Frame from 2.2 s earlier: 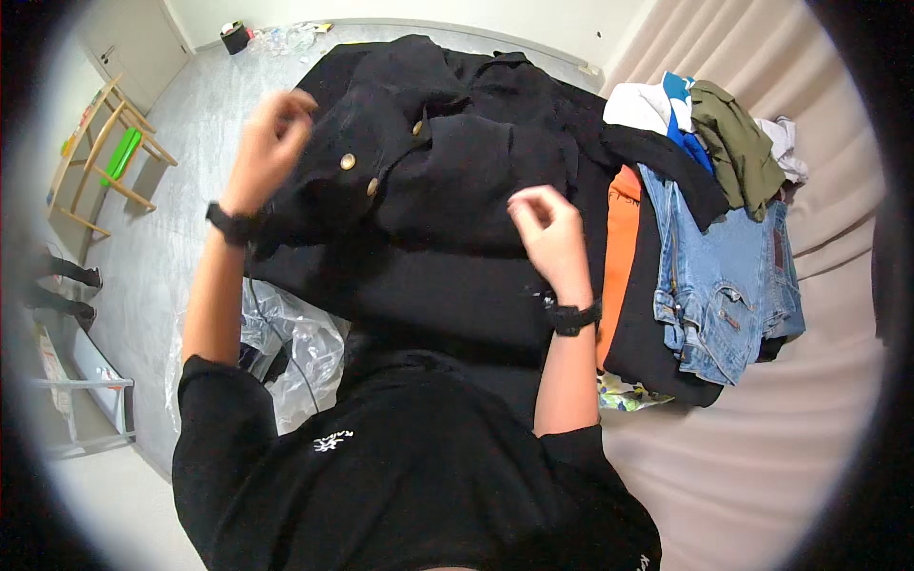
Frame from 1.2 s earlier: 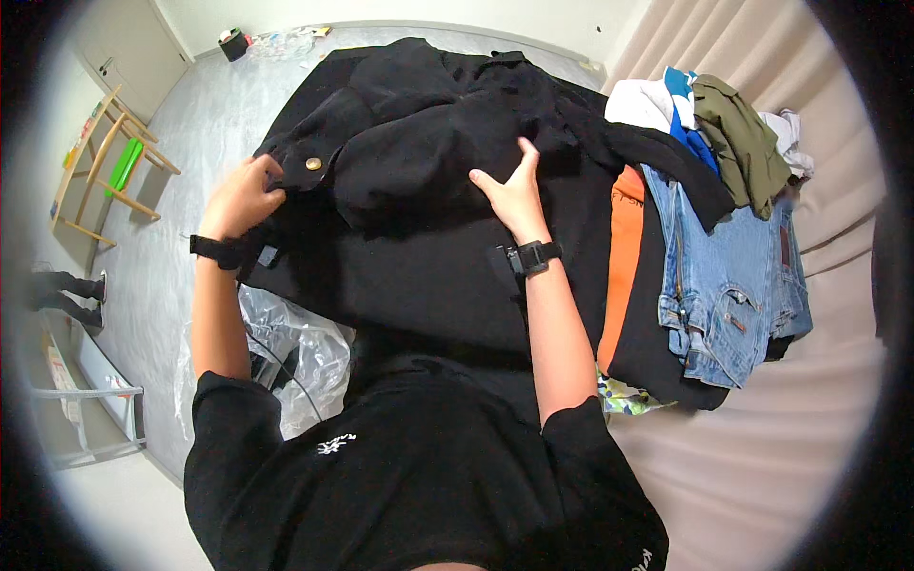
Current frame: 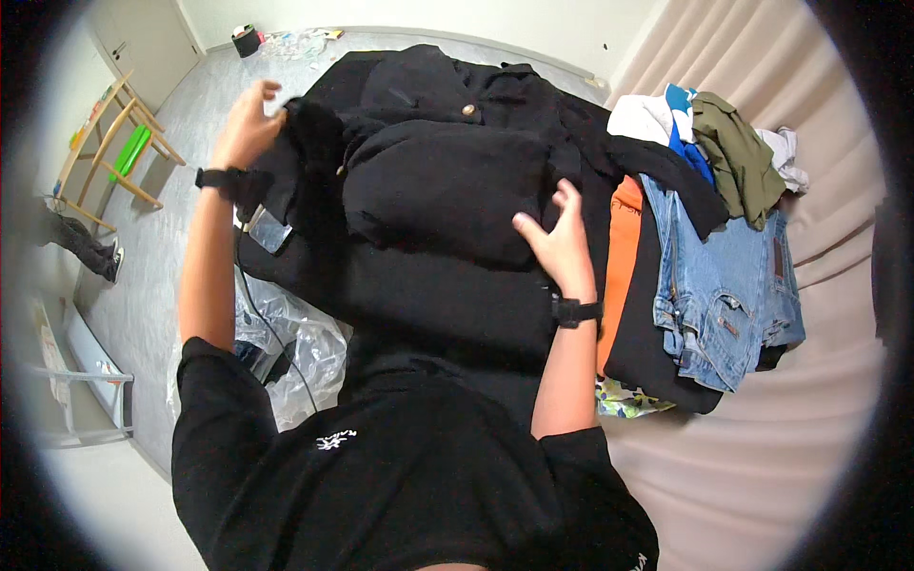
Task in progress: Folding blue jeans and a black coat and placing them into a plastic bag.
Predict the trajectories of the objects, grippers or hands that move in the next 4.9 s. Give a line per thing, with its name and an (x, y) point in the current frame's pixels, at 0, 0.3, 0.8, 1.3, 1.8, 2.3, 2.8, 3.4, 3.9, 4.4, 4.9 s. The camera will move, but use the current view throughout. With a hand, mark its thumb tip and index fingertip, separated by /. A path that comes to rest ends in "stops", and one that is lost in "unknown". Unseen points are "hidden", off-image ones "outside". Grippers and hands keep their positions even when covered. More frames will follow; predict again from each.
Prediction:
black coat with gold buttons: (440, 157) (440, 161) (446, 161) (454, 155) (480, 144) (443, 149) (431, 145) (435, 158) (455, 199) (457, 221) (462, 221)
left hand: (279, 107)/(277, 87) (337, 216)/(332, 200) (377, 217)/(371, 188) (429, 240)/(398, 248) (363, 83)/(377, 94) (392, 202)/(401, 175) (345, 173)/(356, 162) (321, 158)/(315, 150) (221, 143)/(229, 148) (295, 286)/(293, 273) (311, 307)/(302, 293)
right hand: (527, 216)/(572, 183) (499, 259)/(522, 244) (605, 188)/(615, 178) (614, 199)/(630, 188) (677, 179)/(674, 166) (478, 235)/(495, 177) (521, 193)/(518, 192) (484, 207)/(483, 193) (731, 252)/(739, 238) (787, 397)/(790, 371) (690, 359)/(690, 347)

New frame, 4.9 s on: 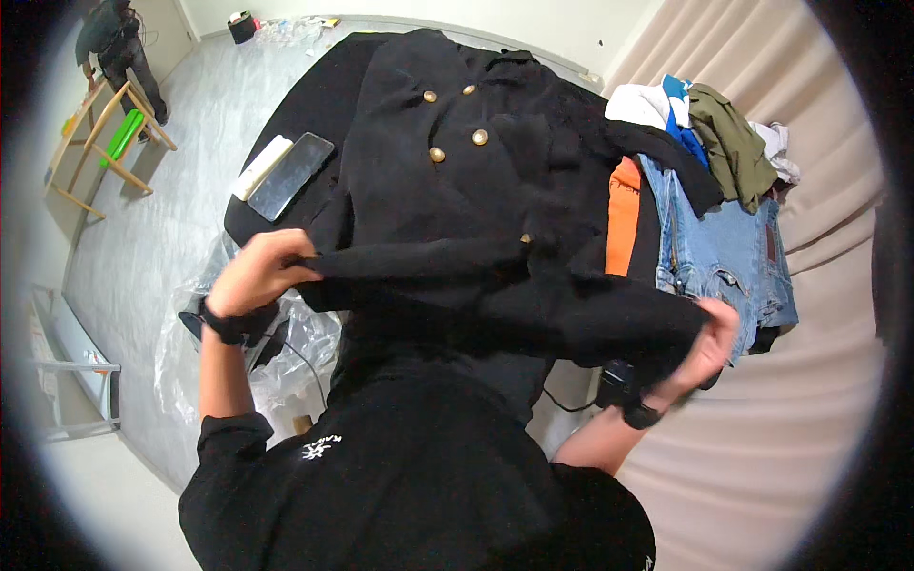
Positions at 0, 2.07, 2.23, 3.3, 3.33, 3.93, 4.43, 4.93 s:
black coat with gold buttons: (468, 186) (471, 179) (468, 185) (455, 177) (455, 176) (450, 177) (454, 170) (449, 183)
left hand: (309, 274)/(301, 259) (457, 93)/(461, 93) (438, 98)/(436, 99) (415, 67)/(407, 79) (414, 70)/(405, 80) (363, 94)/(339, 107) (313, 8)/(309, 15) (229, 62)/(235, 53)
right hand: (696, 323)/(695, 312) (531, 214)/(527, 215) stops

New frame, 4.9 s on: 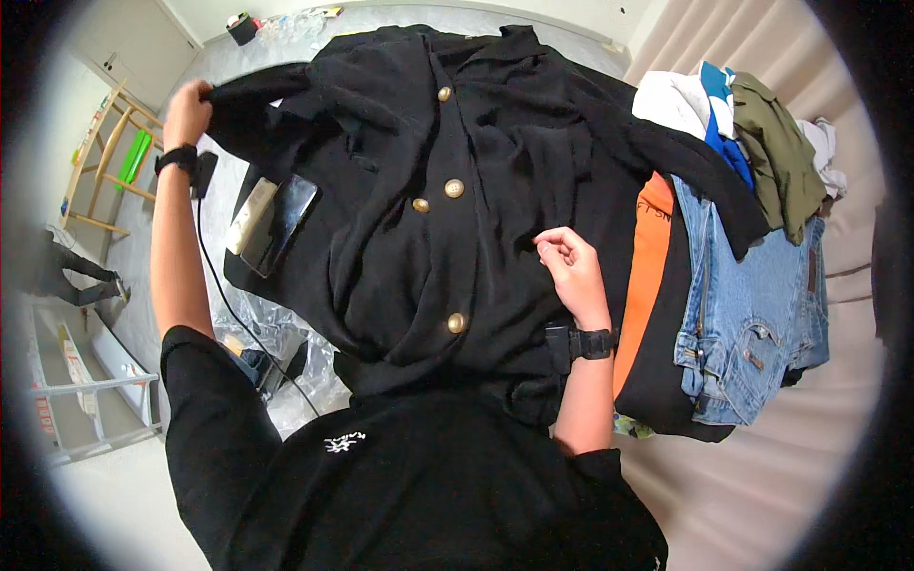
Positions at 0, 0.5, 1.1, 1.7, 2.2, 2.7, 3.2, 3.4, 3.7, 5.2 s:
black coat with gold buttons: (457, 197) (455, 195) (461, 197) (477, 208) (499, 206) (476, 201) (444, 212) (445, 216) (449, 229) (454, 240)
left hand: (201, 103)/(206, 90) (195, 112)/(205, 103) (435, 138)/(464, 116) (425, 140)/(433, 139) (434, 137)/(444, 139) (366, 79)/(395, 84) (410, 105)/(416, 96) (411, 138)/(415, 123) (380, 214)/(369, 184) (342, 362)/(343, 347)
right hand: (541, 243)/(536, 244) (542, 244)/(537, 244) (545, 241)/(539, 240) (769, 270)/(776, 235) (756, 205)/(761, 201) outside (537, 261)/(542, 236) (546, 291)/(570, 255) (560, 292)/(578, 274) (549, 389)/(566, 362)

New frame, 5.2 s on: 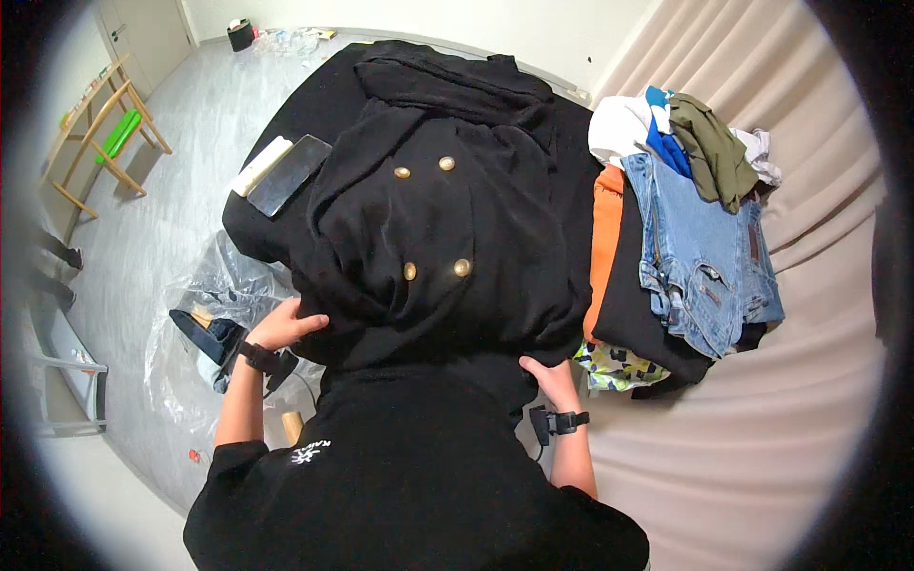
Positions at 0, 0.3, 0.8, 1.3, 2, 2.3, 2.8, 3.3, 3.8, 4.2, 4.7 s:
black coat with gold buttons: (446, 207) (444, 236) (436, 420) (479, 151) (440, 154) (447, 127) (459, 126) (465, 130) (452, 173) stops
left hand: (324, 323)/(324, 313) (202, 270)/(222, 246) (62, 233)/(73, 189) outside (379, 122)/(386, 111) (356, 28)/(351, 28) (371, 151)/(352, 135) (371, 170)/(367, 162) (311, 231)/(313, 222) (355, 299)/(394, 250) (305, 269)/(318, 255)
right hand: (524, 361)/(536, 339) (608, 380)/(614, 343) (782, 438)/(792, 402) outside (502, 142)/(492, 134) (532, 60)/(540, 58) (551, 168)/(585, 157) (528, 198)/(540, 183) (549, 282)/(554, 260) (546, 291)/(559, 265) (578, 291)/(576, 287)

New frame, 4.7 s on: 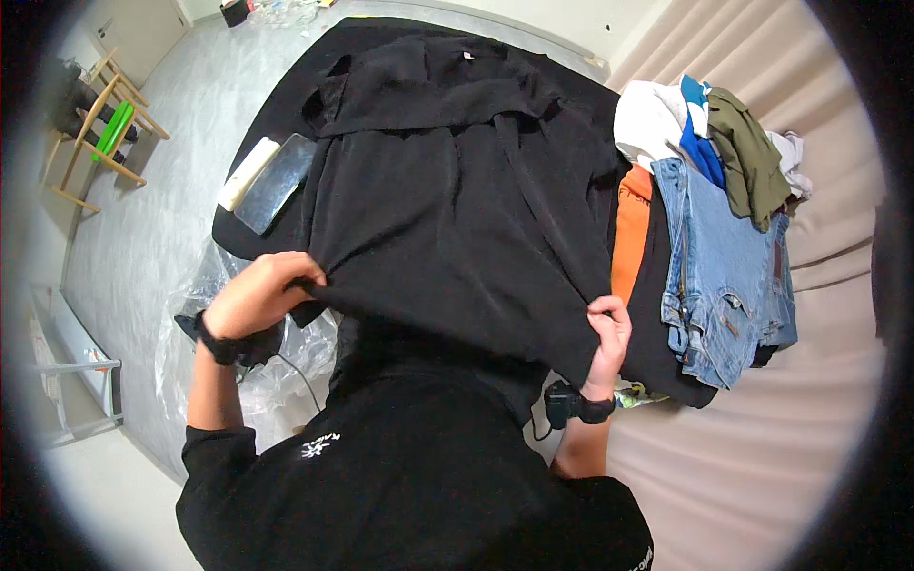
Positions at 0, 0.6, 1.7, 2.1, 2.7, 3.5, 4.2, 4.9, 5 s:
black coat with gold buttons: (457, 200) (470, 112) (410, 102) (359, 114) (366, 107) (360, 124) (349, 108) (203, 383) (202, 366)
left hand: (302, 297)/(314, 282) (353, 53)/(353, 33) (448, 198)/(457, 164) (411, 187)/(420, 161) (431, 165)/(446, 133) (331, 172)/(299, 138) (259, 133)/(312, 114) (208, 387)/(200, 362) (199, 380)/(191, 362)
right hand: (594, 317)/(592, 313) (591, 122)/(615, 104) (477, 78)/(477, 43) (447, 109)/(445, 91) (439, 175)/(427, 157) (461, 111)/(482, 104) (437, 73)/(407, 75) (194, 351)/(190, 335) (199, 339)/(194, 325)

